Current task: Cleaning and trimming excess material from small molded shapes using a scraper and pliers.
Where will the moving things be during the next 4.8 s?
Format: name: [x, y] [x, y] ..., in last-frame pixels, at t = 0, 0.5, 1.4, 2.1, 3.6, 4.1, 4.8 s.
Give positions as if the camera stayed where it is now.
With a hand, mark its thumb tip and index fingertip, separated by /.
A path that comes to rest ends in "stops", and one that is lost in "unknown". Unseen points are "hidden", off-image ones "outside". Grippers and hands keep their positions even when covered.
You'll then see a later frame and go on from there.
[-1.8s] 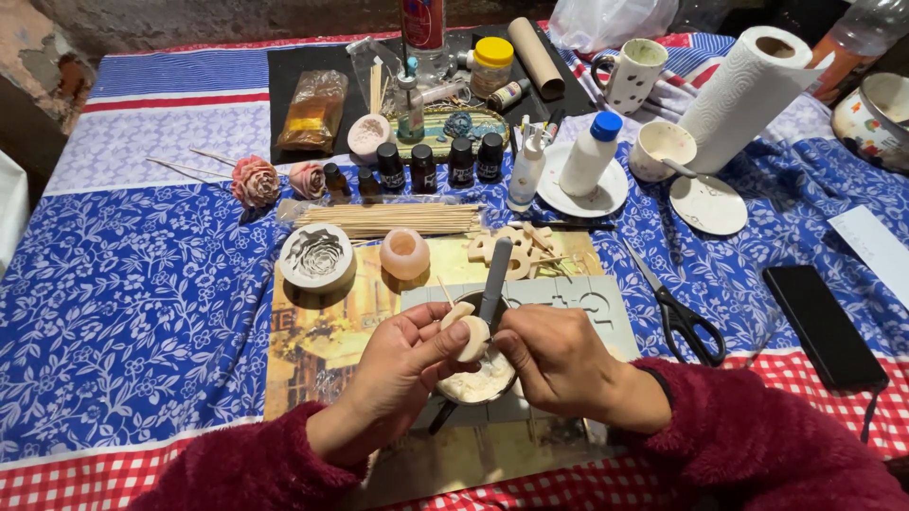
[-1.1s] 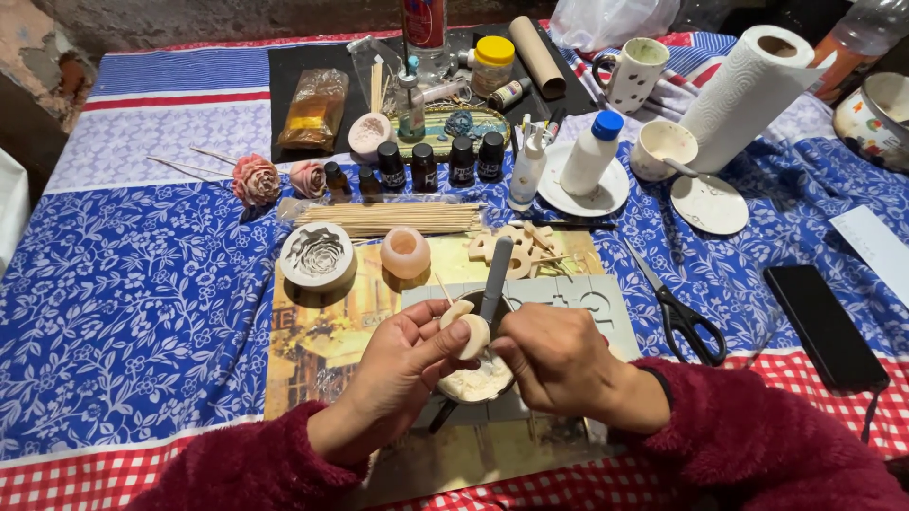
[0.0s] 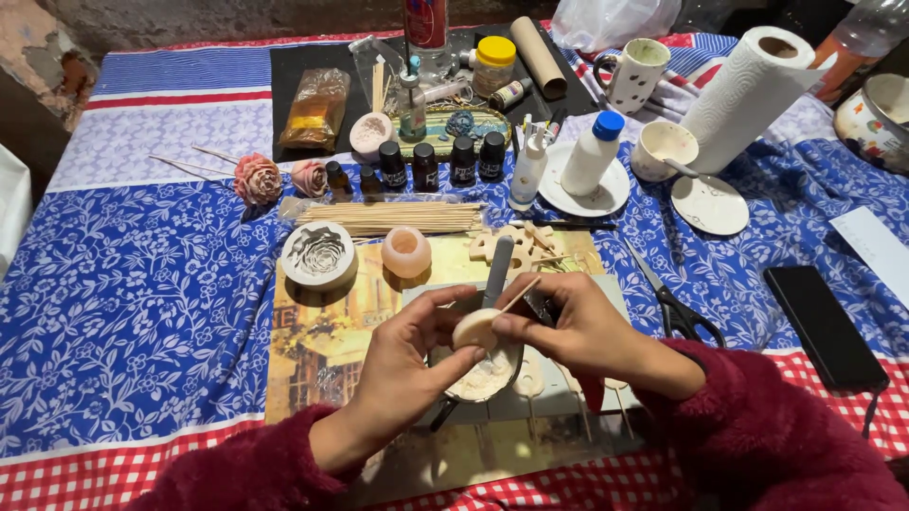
cream number 9 candle on a stick: [479, 332] [480, 318] [478, 337] [446, 320] [479, 310] [482, 305] [460, 331]
red-handled craft knife: [587, 380] [577, 373] [574, 375] [607, 372] [570, 406] [572, 393] [573, 413]
left hand: [481, 352]/[474, 292] [439, 321]/[453, 293] [435, 314]/[466, 310] [450, 327]/[442, 285] [471, 351]/[459, 282] [462, 338]/[461, 293] [461, 347]/[475, 317]
right hand: [500, 328]/[500, 318] [515, 307]/[515, 323] [508, 317]/[509, 333] [514, 365]/[495, 336] [484, 378]/[472, 355] [494, 363]/[489, 348] [487, 391]/[484, 380]

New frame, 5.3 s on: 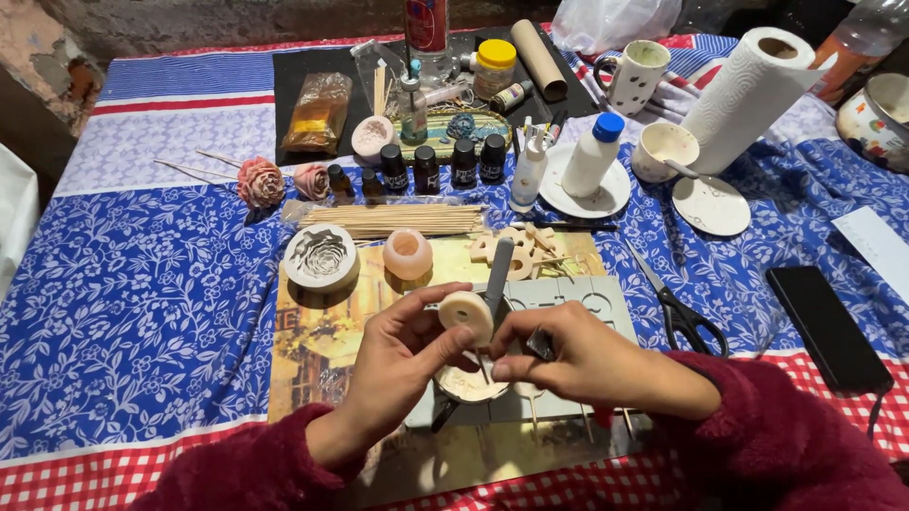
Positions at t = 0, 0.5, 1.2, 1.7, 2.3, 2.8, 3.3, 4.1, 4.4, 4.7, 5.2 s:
cream number 9 candle on a stick: [466, 318] [472, 326] [468, 334] [477, 331] [484, 331] [484, 334] [467, 326] [472, 323] [469, 323] [477, 330] [483, 333]
red-handled craft knife: [592, 403] [587, 376] [502, 326] [512, 326] [654, 348] [614, 409] [639, 340] [507, 306] [640, 328] stops
left hand: [465, 333]/[469, 293] [462, 331]/[475, 306] [464, 358]/[479, 318] [452, 321]/[494, 320] [480, 350]/[493, 323] [487, 362]/[491, 321] [480, 357]/[469, 298] [478, 353]/[453, 281] [453, 329]/[479, 309] [469, 341]/[485, 325] [479, 351]/[481, 331]
right hand: [493, 374]/[493, 361] [547, 294]/[537, 331] [520, 345]/[508, 330] [522, 342]/[518, 326] [515, 343]/[519, 334] [503, 330]/[508, 362] [501, 332]/[517, 333] [516, 314]/[530, 321] [520, 332]/[530, 328] [522, 339]/[522, 322] [518, 341]/[517, 328]

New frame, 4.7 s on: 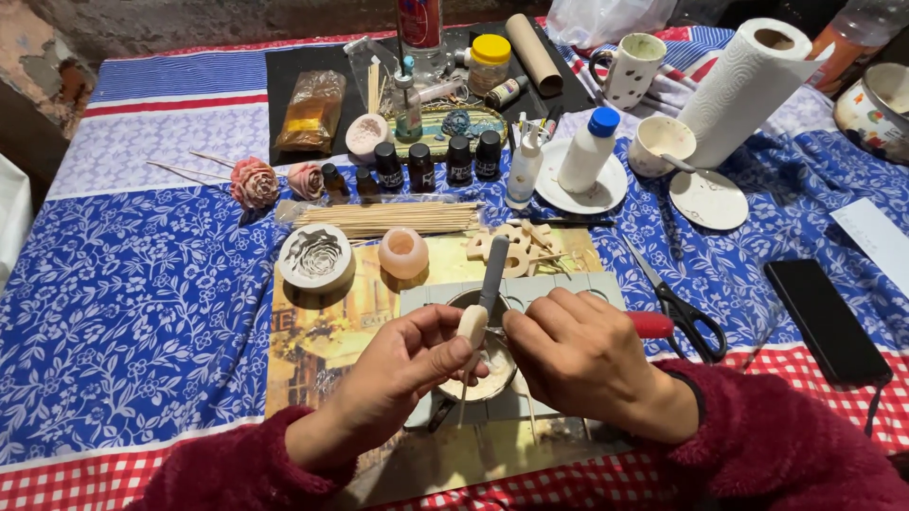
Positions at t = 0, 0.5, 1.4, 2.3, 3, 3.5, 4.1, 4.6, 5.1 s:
red-handled craft knife: [639, 325] [637, 329] [611, 413] [640, 334] [503, 326] [640, 338] hidden hidden [643, 326]
left hand: [462, 343]/[478, 326] [472, 352]/[474, 332] [484, 369]/[487, 322] [462, 353]/[455, 294] [457, 348]/[479, 301] [445, 317]/[485, 330] [434, 315]/[473, 313] [461, 339]/[475, 297] [467, 338]/[485, 305]
right hand: [516, 339]/[514, 322] [512, 341]/[510, 328] [499, 335]/[501, 372] [497, 337]/[515, 335] [515, 333]/[518, 328] [512, 344]/[522, 337] [496, 375]/[486, 319] [494, 375]/[493, 320] [514, 353]/[511, 338]

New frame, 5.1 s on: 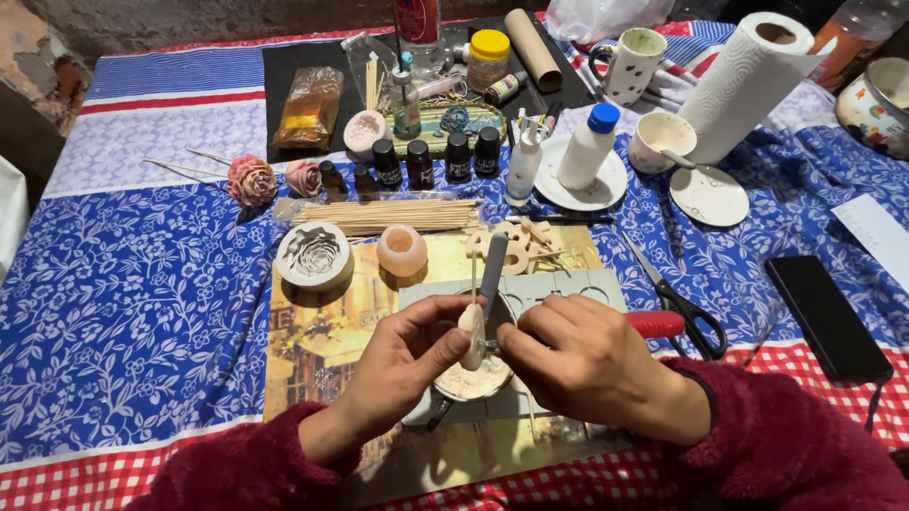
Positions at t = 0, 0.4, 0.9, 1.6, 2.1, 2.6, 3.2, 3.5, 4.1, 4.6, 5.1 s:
cream number 9 candle on a stick: [472, 335] [474, 328] [477, 328] [478, 330] [468, 320] [462, 321] [506, 329] [593, 229] [517, 263] [523, 273] [523, 273]
red-handled craft knife: [642, 324] [638, 326] [636, 322] [632, 346] [599, 393] [539, 327] [590, 301] [658, 232] [609, 287] [582, 282] [536, 328]
metal mug of wax: [474, 372] [474, 372] [474, 372] [474, 372] [474, 372] [474, 372] [474, 372] [474, 372] [474, 372] [452, 353] [337, 344]
gray-handled utensil: [493, 271] [493, 271] [493, 271] [493, 271] [493, 271] [493, 271] [493, 271] [493, 271] [493, 271] [455, 280] [334, 278]
left hand: [465, 337]/[483, 304] [475, 345]/[484, 303] [475, 345]/[486, 303] [476, 349]/[485, 303] [459, 332]/[473, 292] [440, 313]/[469, 290] [469, 340]/[472, 303] [487, 360]/[479, 337] [471, 343]/[472, 328] [481, 384]/[428, 273] [371, 370]/[310, 287]
right hand: [513, 351]/[510, 336] [516, 362]/[505, 342] [519, 353]/[514, 339] [493, 363]/[505, 352] [499, 322]/[507, 356] [501, 345]/[523, 323] [532, 307]/[527, 300] [614, 224]/[619, 212] [552, 243]/[556, 240] [547, 292]/[554, 287] [519, 356]/[535, 336]

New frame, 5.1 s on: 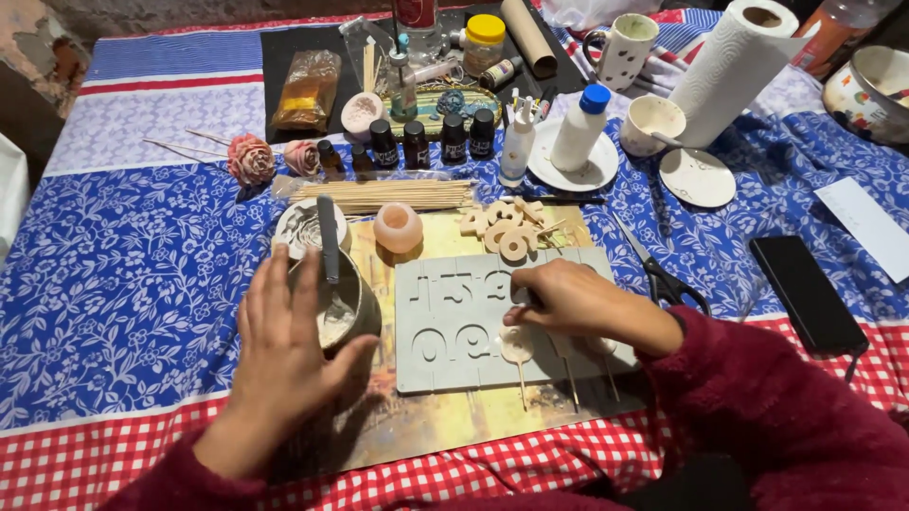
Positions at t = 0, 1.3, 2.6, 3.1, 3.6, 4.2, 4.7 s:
red-handled craft knife: [528, 297] [569, 286] [538, 280] [563, 284] [570, 293] [537, 278] [576, 304]
gray silicone number mold: [504, 321] [503, 299] stops
cream number 8 candle on a stick: [516, 343] [507, 323] [513, 322] [521, 319] [522, 318] [530, 314] [547, 290]
left hand: [367, 333]/[306, 246] [490, 351]/[469, 362] [498, 348]/[504, 338] [504, 348]/[516, 358] [496, 349]/[504, 359] [496, 349]/[509, 356] [498, 351]/[499, 338]
right hand: [511, 323]/[527, 304] [516, 324]/[515, 317] [516, 323]/[508, 299] [512, 348]/[515, 303] [518, 334]/[517, 299] [530, 325]/[518, 296] [554, 290]/[535, 276]

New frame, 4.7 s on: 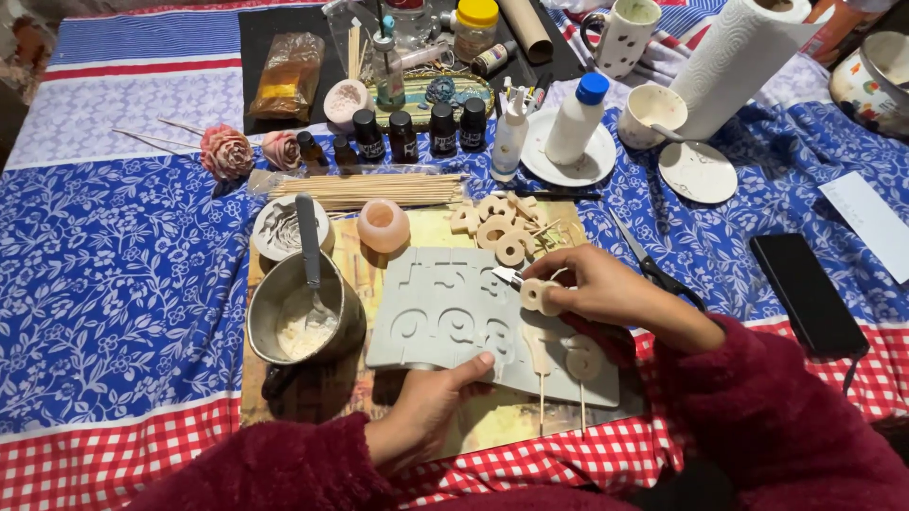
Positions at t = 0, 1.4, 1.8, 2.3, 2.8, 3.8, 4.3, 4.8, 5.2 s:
red-handled craft knife: [568, 309] [576, 308] [571, 305] [536, 284] hidden hidden [519, 280] [561, 299] hidden
right hand: [546, 295]/[526, 280] [492, 338]/[489, 331] [493, 336]/[484, 320] [486, 349]/[472, 329] [456, 311]/[439, 298] [474, 323]/[465, 315] [494, 337]/[478, 325] [470, 359]/[453, 340] [465, 307]/[466, 296]

